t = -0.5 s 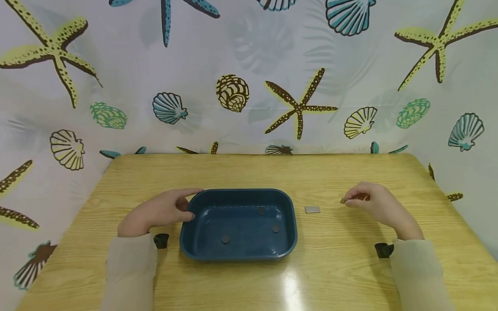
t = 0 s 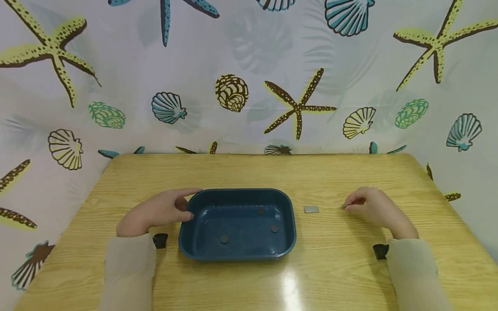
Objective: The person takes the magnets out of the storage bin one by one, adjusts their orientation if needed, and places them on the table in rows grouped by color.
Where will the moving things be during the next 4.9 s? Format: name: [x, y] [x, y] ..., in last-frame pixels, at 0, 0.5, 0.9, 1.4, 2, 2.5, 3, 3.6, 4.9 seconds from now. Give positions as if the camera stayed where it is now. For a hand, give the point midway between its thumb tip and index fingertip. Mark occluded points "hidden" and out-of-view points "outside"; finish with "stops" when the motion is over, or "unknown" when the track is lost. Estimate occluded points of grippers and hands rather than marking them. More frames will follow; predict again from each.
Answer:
right hand: [322, 202] [323, 206] [321, 206] [321, 207] [324, 206] [330, 202] [329, 199] [316, 199] [257, 201]

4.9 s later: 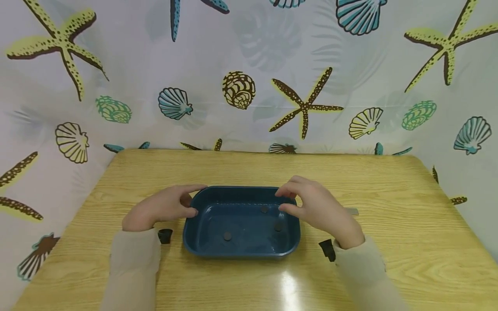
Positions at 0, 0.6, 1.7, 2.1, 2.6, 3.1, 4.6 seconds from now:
right hand: [262, 199] [241, 212] [219, 225] [217, 230] [216, 231] [220, 231] [227, 234]

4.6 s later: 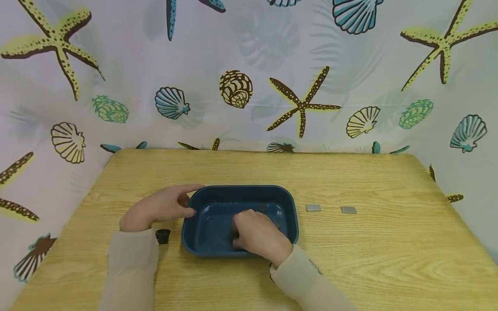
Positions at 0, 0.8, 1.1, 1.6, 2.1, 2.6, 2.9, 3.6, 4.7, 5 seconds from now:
dark round magnet: hidden [229, 226] [235, 222] [255, 214] [269, 209] [293, 208] [310, 209] [313, 218] [314, 230] [314, 231]
right hand: [225, 234] [218, 221] [224, 218] [241, 210] [253, 206] [276, 205] [291, 206] [294, 213] [295, 222] [296, 218]

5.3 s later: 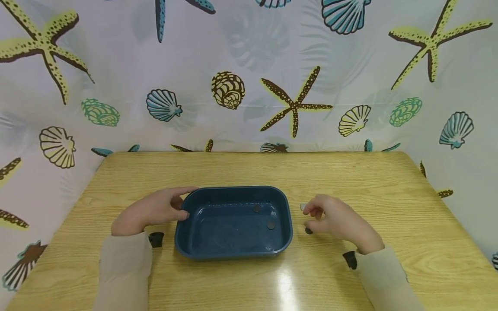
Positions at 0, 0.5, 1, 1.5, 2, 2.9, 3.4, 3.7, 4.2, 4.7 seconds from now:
dark round magnet: [271, 225] [271, 225] [271, 225] [271, 225] hidden hidden hidden [270, 219] [270, 215] [278, 209]
right hand: [287, 213] [275, 206] [265, 208] [257, 212] [254, 214] [254, 220] [255, 221] [254, 216] [255, 213] [262, 207]

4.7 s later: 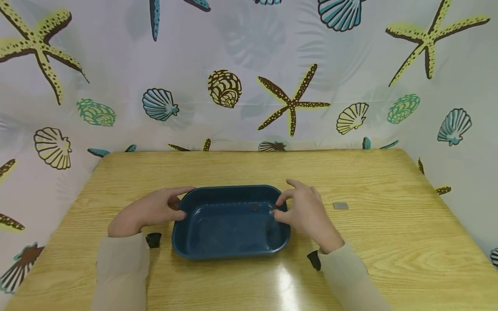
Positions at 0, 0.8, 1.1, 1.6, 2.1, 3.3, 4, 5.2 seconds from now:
dark round magnet: [276, 208] [288, 206] [296, 204] [305, 204] [321, 213] [328, 227] hidden hidden
right hand: [260, 206] [272, 205] [280, 204] [288, 203] [301, 210] [306, 221] [300, 213] [269, 203]

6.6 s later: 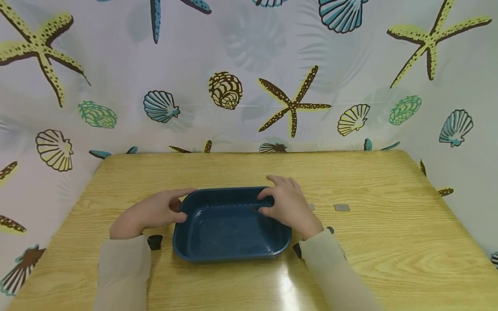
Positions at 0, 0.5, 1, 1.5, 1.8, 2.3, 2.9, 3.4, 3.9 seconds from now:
dark round magnet: [255, 209] [255, 209] [255, 209] [255, 209] [257, 212] [256, 210] [260, 205] [265, 203] [269, 202]
right hand: [245, 202] [241, 205] [242, 209] [244, 211] [245, 210] [244, 206] [247, 202] [251, 201] [255, 201]

